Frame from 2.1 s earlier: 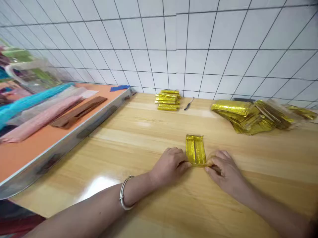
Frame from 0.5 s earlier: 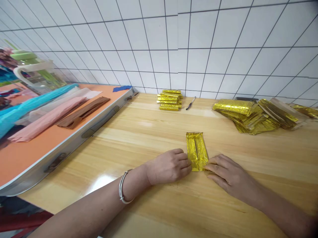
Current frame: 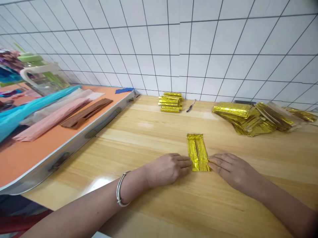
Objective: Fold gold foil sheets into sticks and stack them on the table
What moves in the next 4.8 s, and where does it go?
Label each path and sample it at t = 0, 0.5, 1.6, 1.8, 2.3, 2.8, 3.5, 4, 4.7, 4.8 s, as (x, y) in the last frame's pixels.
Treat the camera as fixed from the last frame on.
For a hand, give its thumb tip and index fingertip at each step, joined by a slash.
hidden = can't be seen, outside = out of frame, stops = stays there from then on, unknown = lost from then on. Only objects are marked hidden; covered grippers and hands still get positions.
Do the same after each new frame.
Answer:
left hand: (187, 174)/(192, 174) (186, 174)/(194, 173) (192, 170)/(194, 169) (190, 168)/(194, 168) (191, 168)/(192, 166) (191, 163)/(189, 166) (192, 165)/(190, 165) (189, 163)/(190, 165) (189, 161)/(188, 160) (188, 161)/(188, 160)
right hand: (219, 171)/(207, 166) (215, 171)/(206, 169) (210, 169)/(203, 167) (210, 169)/(199, 164) (207, 169)/(198, 166) (204, 164)/(198, 163) (203, 169)/(198, 163) (199, 168)/(196, 165) (197, 164)/(198, 166) (197, 162)/(200, 166)

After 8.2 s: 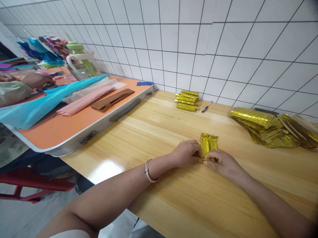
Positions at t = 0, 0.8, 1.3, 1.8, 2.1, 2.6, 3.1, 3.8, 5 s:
folded gold foil sheet: (209, 147) (209, 147) (209, 147) (209, 147) (208, 146) (212, 150) (214, 151) (216, 152) (216, 154)
left hand: (199, 160)/(199, 157) (200, 161)/(200, 157) (200, 157)/(199, 157) (199, 157)/(202, 157) (202, 162)/(205, 164) (204, 168)/(202, 168) (204, 169)/(209, 165) (202, 171)/(209, 165) (200, 173)/(212, 166)
right hand: (205, 163)/(207, 164) (205, 160)/(209, 163) (205, 160)/(209, 162) (207, 160)/(208, 162) (208, 161)/(208, 161) (223, 165)/(219, 163) (220, 167)/(223, 171) (219, 170)/(222, 173) (220, 171)/(228, 178)

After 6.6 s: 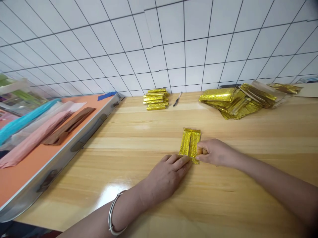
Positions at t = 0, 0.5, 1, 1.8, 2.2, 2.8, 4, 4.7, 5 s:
folded gold foil sheet: (190, 145) (190, 145) (189, 145) (178, 139) (174, 143) (175, 147) stops
left hand: (183, 174)/(194, 163) (185, 175)/(196, 163) (182, 174)/(193, 167) (199, 182)/(198, 159) (196, 185)/(196, 157) (148, 145)/(151, 144) (161, 158)/(164, 150) (162, 154)/(165, 151) (161, 157)/(165, 155)
right hand: (198, 158)/(203, 156) (200, 156)/(203, 156) (194, 180)/(189, 162) (197, 166)/(191, 149) (197, 163)/(187, 146) (193, 152)/(185, 145) (193, 154)/(186, 145) stops

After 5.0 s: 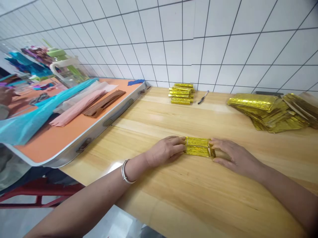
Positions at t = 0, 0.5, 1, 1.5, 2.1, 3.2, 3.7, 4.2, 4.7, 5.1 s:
right hand: (216, 159)/(210, 145) (220, 158)/(210, 156) (220, 158)/(211, 155) (218, 157)/(211, 152) (216, 152)/(215, 155) (220, 159)/(214, 156) (220, 160)/(211, 161) (217, 158)/(214, 159) (215, 154)/(215, 157) (216, 154)/(217, 157)

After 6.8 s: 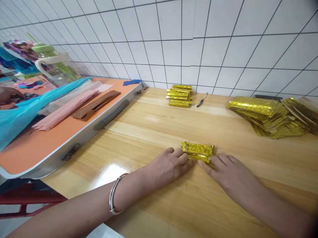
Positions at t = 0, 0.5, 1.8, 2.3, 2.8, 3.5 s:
folded gold foil sheet: (197, 152) (198, 153) (199, 153) (200, 156) (200, 157) (199, 159)
left hand: (186, 166)/(195, 160) (179, 165)/(186, 158) (182, 160)/(188, 157) (182, 162)/(188, 159) (182, 165)/(188, 162) (184, 167)/(188, 165)
right hand: (218, 171)/(201, 163) (226, 170)/(210, 167) (223, 168)/(213, 162) (220, 168)/(214, 169) (221, 169)/(214, 165) (223, 176)/(214, 171)

